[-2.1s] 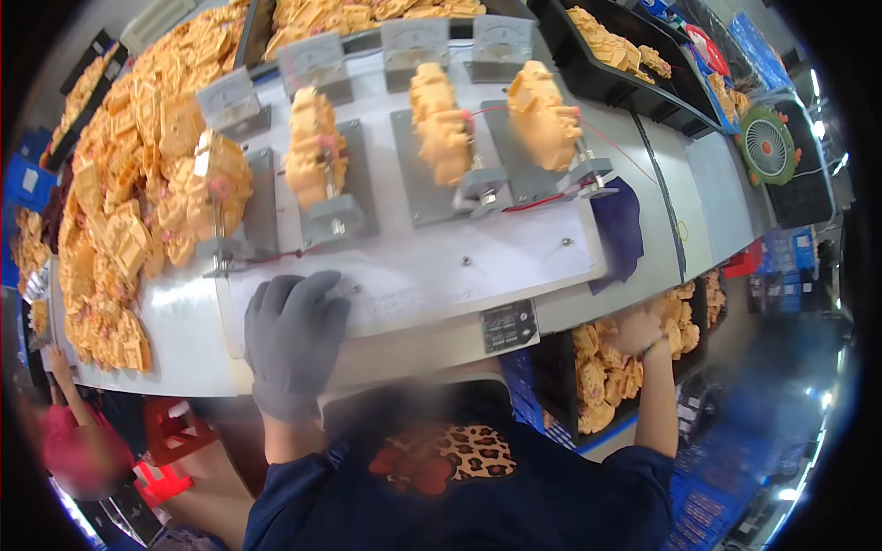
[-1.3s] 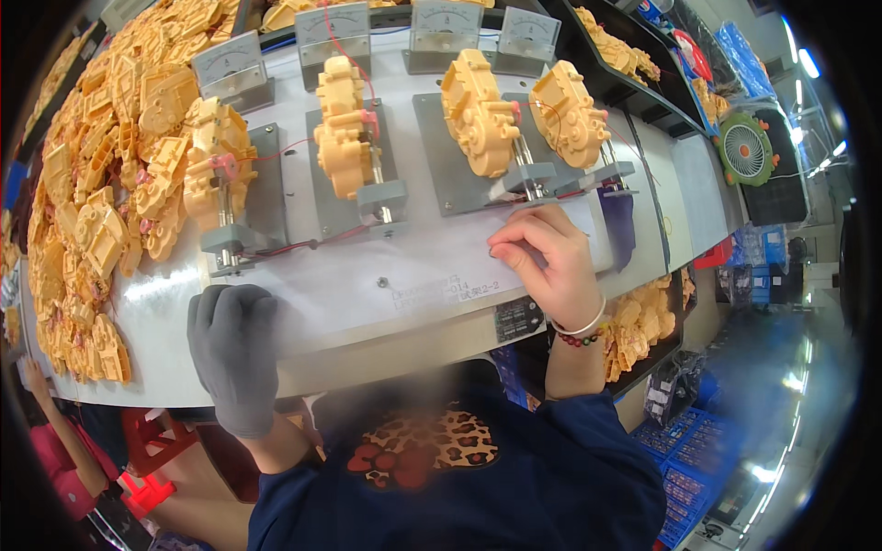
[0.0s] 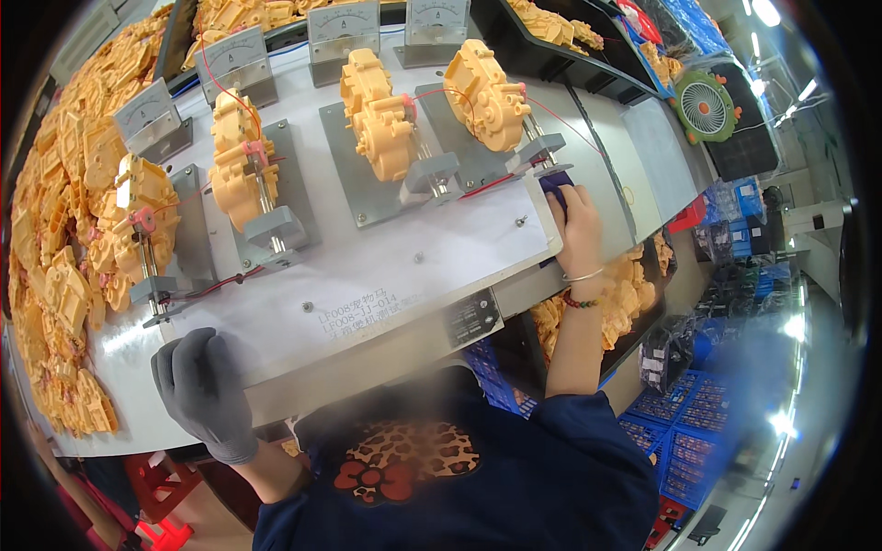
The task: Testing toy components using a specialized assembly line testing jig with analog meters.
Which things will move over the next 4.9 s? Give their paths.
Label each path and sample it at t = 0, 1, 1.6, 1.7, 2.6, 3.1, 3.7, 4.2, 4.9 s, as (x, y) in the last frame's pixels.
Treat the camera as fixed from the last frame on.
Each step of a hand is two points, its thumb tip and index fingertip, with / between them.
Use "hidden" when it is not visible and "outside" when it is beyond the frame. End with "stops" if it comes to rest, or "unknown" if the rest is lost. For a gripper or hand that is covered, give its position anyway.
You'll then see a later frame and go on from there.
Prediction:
left hand: (212, 342)/(204, 337) (313, 298)/(306, 298) (207, 347)/(200, 345) (222, 341)/(219, 345) (222, 338)/(218, 347) (236, 327)/(224, 318) (236, 319)/(218, 314) (241, 320)/(224, 324) (246, 323)/(229, 332)
right hand: (549, 197)/(553, 194) (517, 239)/(527, 227) (438, 264)/(434, 251) (452, 270)/(447, 238) (457, 250)/(455, 242) (487, 224)/(480, 225) (486, 218)/(480, 221) stops

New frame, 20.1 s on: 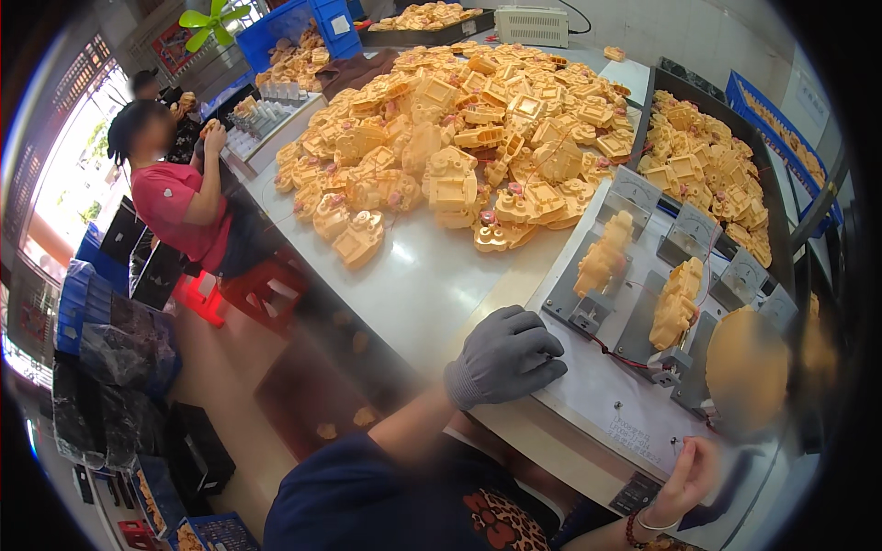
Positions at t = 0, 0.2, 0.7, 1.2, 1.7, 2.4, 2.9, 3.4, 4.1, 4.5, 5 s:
left hand: (557, 365)/(552, 352) (561, 367)/(556, 354) (518, 334)/(514, 330) (540, 329)/(522, 319) (535, 326)/(518, 320) (524, 322)/(507, 313) (542, 331)/(526, 322) (541, 337)/(515, 332) (518, 331)/(517, 326) (534, 338)/(531, 332) (528, 345)/(518, 345)
right hand: (692, 447)/(689, 443) (689, 454)/(687, 452) (666, 432)/(671, 431) (671, 421)/(671, 429) (668, 422)/(669, 430) (667, 422)/(667, 427) (671, 427)/(671, 434) (669, 435)/(672, 436) (669, 441)/(675, 439) (672, 440)/(675, 442) (674, 445)/(679, 445)

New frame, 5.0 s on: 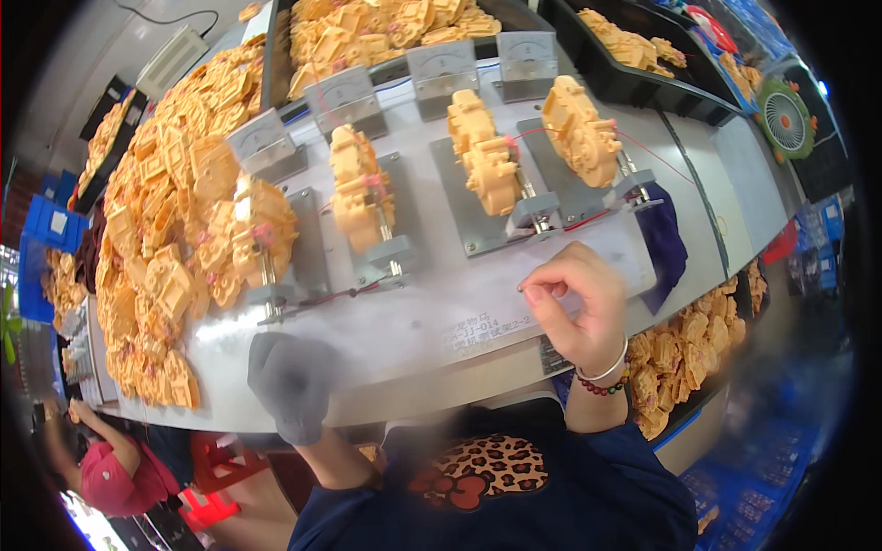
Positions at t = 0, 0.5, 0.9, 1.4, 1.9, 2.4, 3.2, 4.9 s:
left hand: (314, 348)/(307, 358) (310, 352)/(306, 347) (307, 349)/(306, 330) (311, 354)/(316, 348) (256, 247)/(261, 214) (240, 2)/outside (325, 327)/(322, 329) (325, 329)/(323, 331)

